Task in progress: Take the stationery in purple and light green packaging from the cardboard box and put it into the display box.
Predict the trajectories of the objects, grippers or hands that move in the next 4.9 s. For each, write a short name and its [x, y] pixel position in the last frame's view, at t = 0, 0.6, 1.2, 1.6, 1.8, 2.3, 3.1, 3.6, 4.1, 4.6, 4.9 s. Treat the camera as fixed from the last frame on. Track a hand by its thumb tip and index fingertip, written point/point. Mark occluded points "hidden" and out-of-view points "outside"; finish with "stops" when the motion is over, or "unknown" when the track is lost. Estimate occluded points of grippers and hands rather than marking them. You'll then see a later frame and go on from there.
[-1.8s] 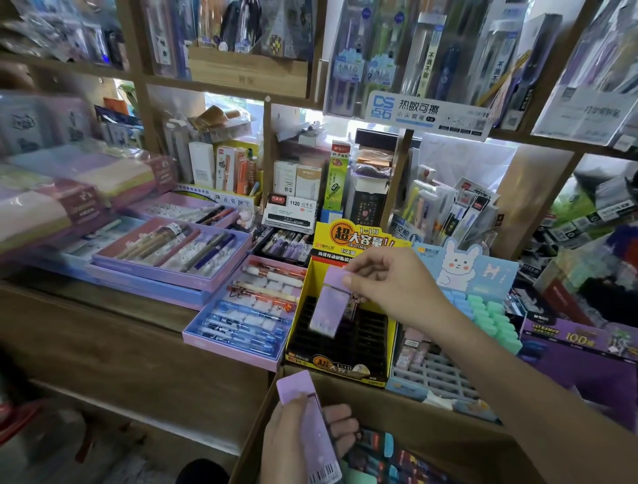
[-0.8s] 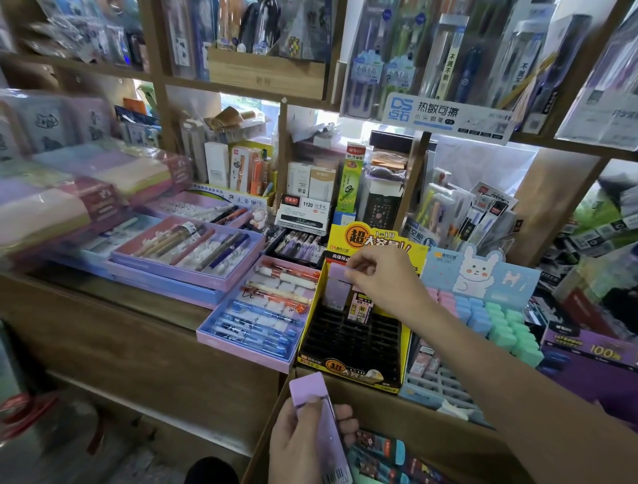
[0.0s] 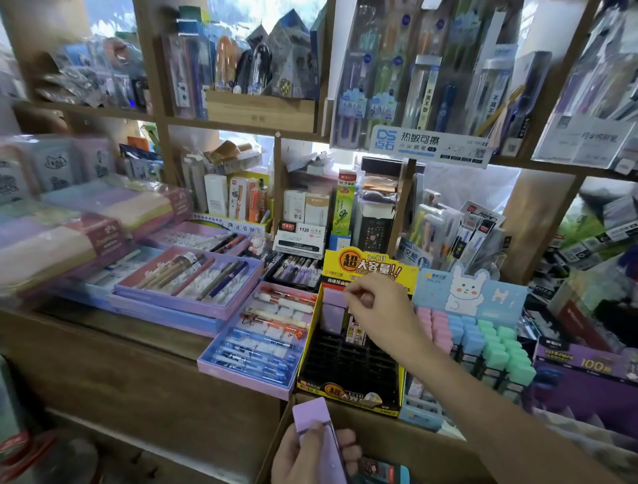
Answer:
purple pencil lead case: [323, 447] [325, 453] [325, 330] [327, 308] [326, 313] [329, 315] stops
left hand: [326, 429]/[341, 421] [341, 431]/[352, 425] [337, 321]/[346, 312] [334, 304]/[343, 296] [334, 308]/[340, 301] [331, 305]/[341, 296] [331, 316]/[341, 299] outside/[398, 471] outside outside outside
right hand: [350, 294]/[344, 300] outside outside outside outside outside outside outside outside outside outside

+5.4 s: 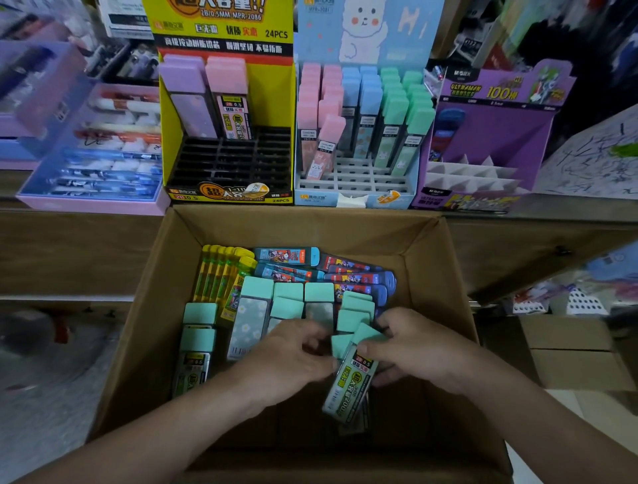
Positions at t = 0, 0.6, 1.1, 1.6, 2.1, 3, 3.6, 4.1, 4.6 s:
green lead case with yellow label: [353, 374] [352, 377] [340, 350] [316, 318] [268, 260] [246, 115] [253, 76] [254, 78] [256, 85]
green lead case with yellow label: [344, 351] [342, 353] [337, 382] [297, 300] [211, 234] [93, 215] [92, 220] [113, 224] [112, 223]
green floral lead case: [352, 323] [355, 326] [349, 306] [322, 262] [255, 222] [163, 221] [160, 224] [166, 224] [165, 224]
green floral lead case: [357, 307] [357, 310] [355, 281] [330, 233] [244, 173] [127, 207] [124, 210] [130, 210] [129, 207]
left hand: [343, 359]/[349, 335] [343, 360]/[344, 344] [336, 324]/[336, 313] [322, 260]/[354, 299] [260, 235]/[288, 238] [177, 226]/[203, 219] [173, 229]/[199, 221] [185, 227]/[206, 229] [186, 227]/[206, 229]
right hand: [358, 350]/[354, 334] [359, 370]/[354, 344] [352, 341]/[345, 317] [331, 300]/[320, 274] [286, 243]/[299, 221] [286, 90]/[286, 85] [280, 58]/[273, 46] [280, 64]/[272, 52] [276, 64]/[270, 56]

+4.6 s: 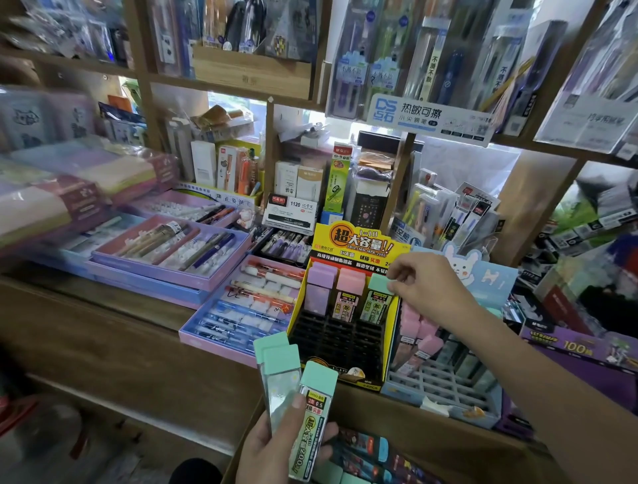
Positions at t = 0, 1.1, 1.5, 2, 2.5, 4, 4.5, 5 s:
green lead case with yellow label: [312, 421] [324, 425] [338, 382] [382, 298] [377, 307] [378, 304] hidden hidden
green floral lead case: [284, 391] [291, 395] [297, 404] [302, 408] [304, 408] [320, 409] [370, 314] [377, 309]
green floral lead case: [266, 371] [273, 374] [278, 378] [281, 382] [283, 382] [294, 387] [297, 393] [294, 393]
left hand: [310, 405]/[317, 406] [324, 410]/[329, 401] [301, 394]/[324, 401] [303, 392]/[321, 404] [305, 393]/[322, 405] [326, 412]/[333, 406] [311, 399]/[334, 419] [309, 405]/[322, 398]
right hand: [389, 284]/[387, 280] [331, 382]/[327, 370] [359, 348]/[354, 336] [394, 283]/[392, 277] [385, 293]/[382, 283] [334, 372]/[331, 362] [387, 296]/[386, 286] [388, 296]/[385, 287]

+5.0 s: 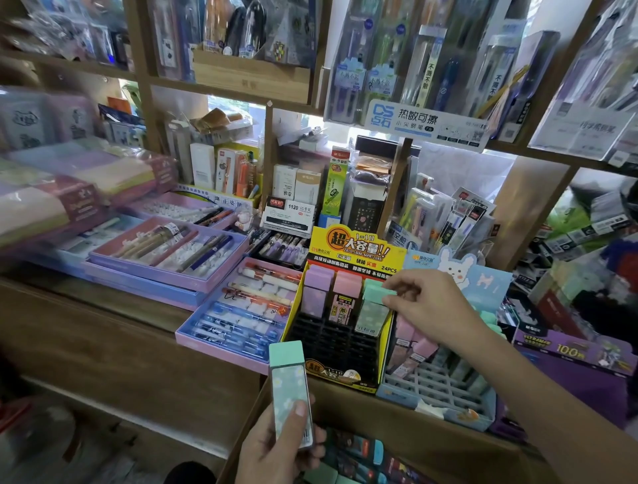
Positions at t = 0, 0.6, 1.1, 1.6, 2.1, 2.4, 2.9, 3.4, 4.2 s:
green floral lead case: [290, 394] [297, 398] [301, 400] [317, 384] [341, 307] [353, 308] [361, 312] [362, 312] [361, 321]
left hand: [305, 406]/[317, 400] [314, 413]/[324, 407] [325, 423]/[328, 404] [334, 399]/[342, 383] [352, 323]/[355, 308] [362, 318]/[356, 319] [364, 321]/[365, 310] [364, 320]/[363, 310] [364, 328]/[356, 327]
right hand: [384, 298]/[381, 290] [382, 300]/[377, 295] [407, 300]/[399, 298] [402, 465]/[400, 462] [413, 478]/[407, 472] [413, 478]/[410, 471] [410, 476]/[410, 470] [413, 479]/[410, 470] [414, 482]/[415, 477]

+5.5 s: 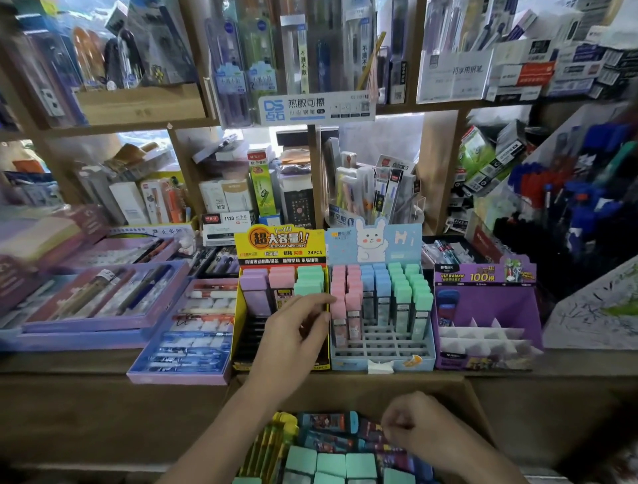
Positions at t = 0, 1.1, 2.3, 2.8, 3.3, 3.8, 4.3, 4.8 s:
green floral lead case: [399, 478] outside outside outside outside [333, 483] [313, 467] [302, 415]
green floral lead case: [362, 469] [362, 469] [351, 460] outside [340, 436] [308, 413] [287, 430] [253, 439]
green floral lead cases: [300, 465] outside outside outside outside [296, 483] [282, 474] [258, 467]
left hand: [325, 313]/[336, 297] outside/[291, 469] outside outside [323, 467]/[337, 458] [317, 456]/[339, 445] [294, 458]/[293, 453] [288, 439]/[287, 440]
right hand: [384, 433]/[383, 439] outside outside outside outside/[336, 471] [335, 460]/[315, 445] [319, 452]/[304, 417] [314, 372]/[310, 372]

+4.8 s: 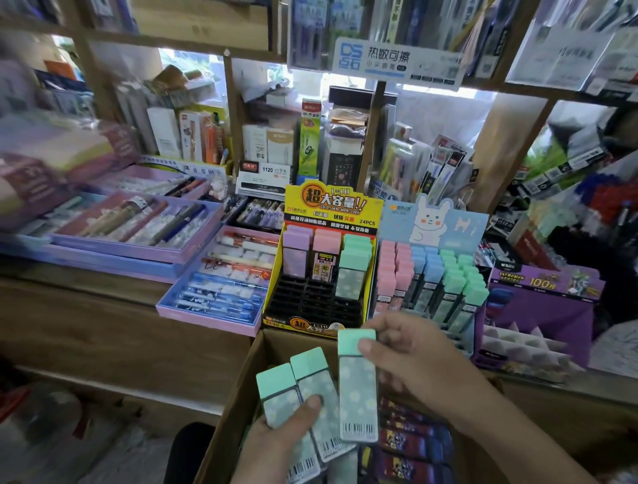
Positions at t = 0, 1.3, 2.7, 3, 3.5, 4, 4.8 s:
green floral lead case: [358, 385] [351, 280] [348, 276] [348, 276] hidden hidden hidden
green floral lead case: [322, 402] [320, 401] [339, 365] [355, 291] [353, 284] [351, 290] [351, 292]
green floral lead cases: [288, 423] [286, 421] [297, 420] [299, 424] [299, 426] [299, 425] [306, 416]
left hand: [326, 404]/[322, 404] [323, 402]/[314, 401] [312, 393]/[328, 402] [298, 393]/[327, 408] [310, 397]/[332, 408] [323, 412]/[340, 424] [327, 407]/[334, 405]
right hand: [362, 345]/[359, 344] [367, 262]/[362, 255] [336, 322]/[339, 321] [362, 271]/[366, 270] [362, 267]/[362, 263] [360, 271]/[361, 269] [334, 329]/[333, 331]

